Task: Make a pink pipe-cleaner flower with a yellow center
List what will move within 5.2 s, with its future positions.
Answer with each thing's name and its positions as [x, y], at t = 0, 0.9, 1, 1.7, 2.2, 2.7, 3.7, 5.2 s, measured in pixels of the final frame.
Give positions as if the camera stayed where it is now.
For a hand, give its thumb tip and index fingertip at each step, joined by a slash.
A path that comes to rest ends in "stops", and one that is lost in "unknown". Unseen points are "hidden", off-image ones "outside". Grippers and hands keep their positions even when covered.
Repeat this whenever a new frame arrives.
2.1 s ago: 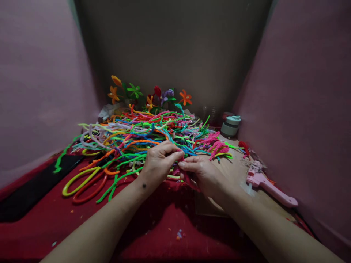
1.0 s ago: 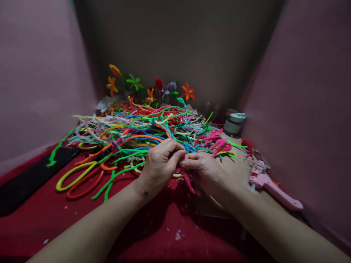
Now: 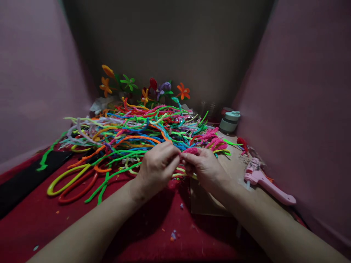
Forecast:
pink pipe-cleaner petal: [186, 153] [189, 153] [190, 153] [190, 152] [192, 151] [194, 150] [187, 149] hidden
left hand: [181, 156]/[181, 161] [181, 159]/[179, 166] [182, 162]/[178, 169] [185, 163]/[186, 175] [185, 157]/[183, 171] [185, 163]/[180, 171] [188, 157]/[184, 164] [205, 131]/[202, 137]
right hand: [182, 156]/[187, 164] [184, 155]/[186, 162] [183, 157]/[191, 163] [185, 154]/[186, 158] [184, 153]/[184, 156] [192, 147]/[196, 153] [189, 148]/[187, 151] [188, 159]/[184, 164]

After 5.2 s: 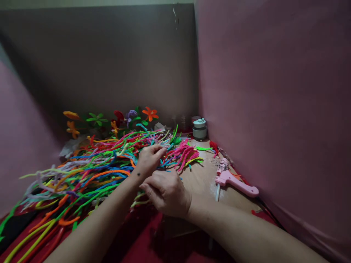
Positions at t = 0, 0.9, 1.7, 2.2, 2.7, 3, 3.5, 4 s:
left hand: [169, 150]/[169, 156] [127, 199]/[128, 203] [124, 185]/[128, 185] [121, 189]/[128, 186] [115, 183]/[120, 185] [112, 197]/[113, 190] [113, 192]/[114, 192] [122, 196]/[122, 185]
right hand: [144, 188]/[147, 193] [149, 185]/[150, 190] [150, 195]/[146, 198] [152, 193]/[148, 200] [151, 195]/[143, 196] [151, 194]/[144, 181] [150, 193]/[143, 189] [158, 165]/[153, 167]

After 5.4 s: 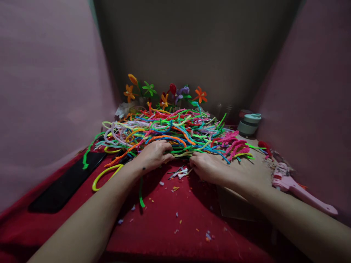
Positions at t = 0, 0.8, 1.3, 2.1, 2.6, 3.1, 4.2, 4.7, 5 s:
green stem with yellow stamens: hidden hidden hidden [196, 175] [199, 181] [198, 186] [183, 187] [179, 185] [186, 186]
roll of clear tape with white core: [223, 172] [223, 172] [223, 172] [223, 172] [223, 172] [223, 172] hidden [222, 173] [229, 179]
left hand: [173, 156]/[169, 156] [170, 153]/[170, 155] [174, 157]/[171, 157] [192, 154]/[191, 159] [194, 158]/[196, 159] [197, 160]/[198, 163] [198, 166]/[197, 167] [195, 162]/[194, 164] [200, 162]/[202, 160]
right hand: [195, 166]/[194, 169] [186, 159]/[185, 161] [193, 150]/[190, 147] [195, 175]/[196, 169] [198, 175]/[197, 169] [199, 181]/[194, 174] [208, 156]/[205, 151] [225, 177]/[223, 175] [238, 182]/[232, 180]

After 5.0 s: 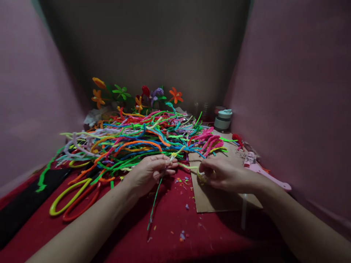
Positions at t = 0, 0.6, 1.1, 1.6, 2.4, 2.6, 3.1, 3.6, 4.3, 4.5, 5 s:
green stem with yellow stamens: [157, 191] [168, 189] [174, 192] [173, 192] [170, 192] [170, 192] [169, 192] [171, 191] [173, 192] [172, 194] [167, 194]
roll of clear tape with white core: [203, 176] [201, 156] [192, 159] [195, 162] [196, 168] [196, 168] [196, 170] [190, 185] [200, 185] [201, 184] [202, 180]
left hand: [172, 164]/[174, 162] [178, 153]/[179, 149] [180, 161]/[179, 160] [179, 163]/[178, 158] [175, 161]/[177, 157] [175, 160]/[177, 158] [176, 162]/[177, 161] [183, 168]/[185, 168] [186, 168]/[188, 171] [185, 167]/[187, 170] [180, 163]/[182, 164]
right hand: [211, 178]/[205, 177] [213, 150]/[202, 142] [204, 154]/[195, 146] [208, 159]/[197, 150] [207, 168]/[196, 157] [206, 168]/[196, 157] [206, 170]/[193, 160] [189, 176]/[183, 177] [188, 167]/[188, 177] [187, 166]/[190, 174] [187, 165]/[192, 169]

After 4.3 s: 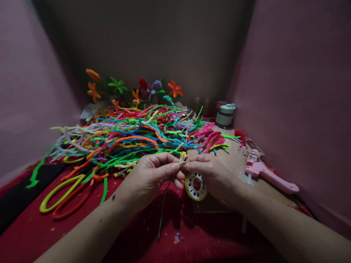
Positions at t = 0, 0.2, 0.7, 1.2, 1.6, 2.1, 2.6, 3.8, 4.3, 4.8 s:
green stem with yellow stamens: [165, 193] [165, 195] [159, 195] [166, 196] [166, 195] [166, 194] [167, 193] [181, 164] stops
left hand: [181, 166]/[183, 170] [180, 166]/[183, 169] [174, 161]/[177, 162] [181, 165]/[182, 169] [181, 165]/[182, 171] [183, 165]/[185, 171] [183, 169]/[184, 176] [183, 164]/[182, 167] [184, 163]/[177, 171] [183, 165]/[179, 175]
right hand: [184, 166]/[183, 176] [183, 164]/[186, 172] [183, 163]/[188, 168] [184, 162]/[187, 165] [183, 162]/[186, 166] [185, 162]/[185, 165] stops

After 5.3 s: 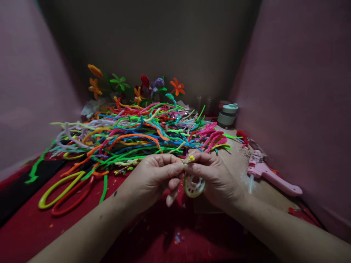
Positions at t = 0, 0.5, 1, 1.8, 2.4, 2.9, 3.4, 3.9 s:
green stem with yellow stamens: [185, 162] [188, 158] [184, 158] [183, 167] [185, 164] [186, 159] [184, 159] [160, 196]
left hand: [185, 165]/[182, 175] [182, 172]/[188, 165] [179, 173]/[186, 165] [182, 173]/[183, 175] [184, 172]/[181, 170] [178, 174]/[185, 169] [183, 166]/[183, 167] [184, 168]/[182, 170]
right hand: [187, 166]/[189, 164] [185, 164]/[188, 164] [184, 165]/[182, 167] [184, 171]/[184, 173] [184, 168]/[188, 169] [185, 164]/[186, 170] [185, 163]/[185, 167] [186, 166]/[183, 165]

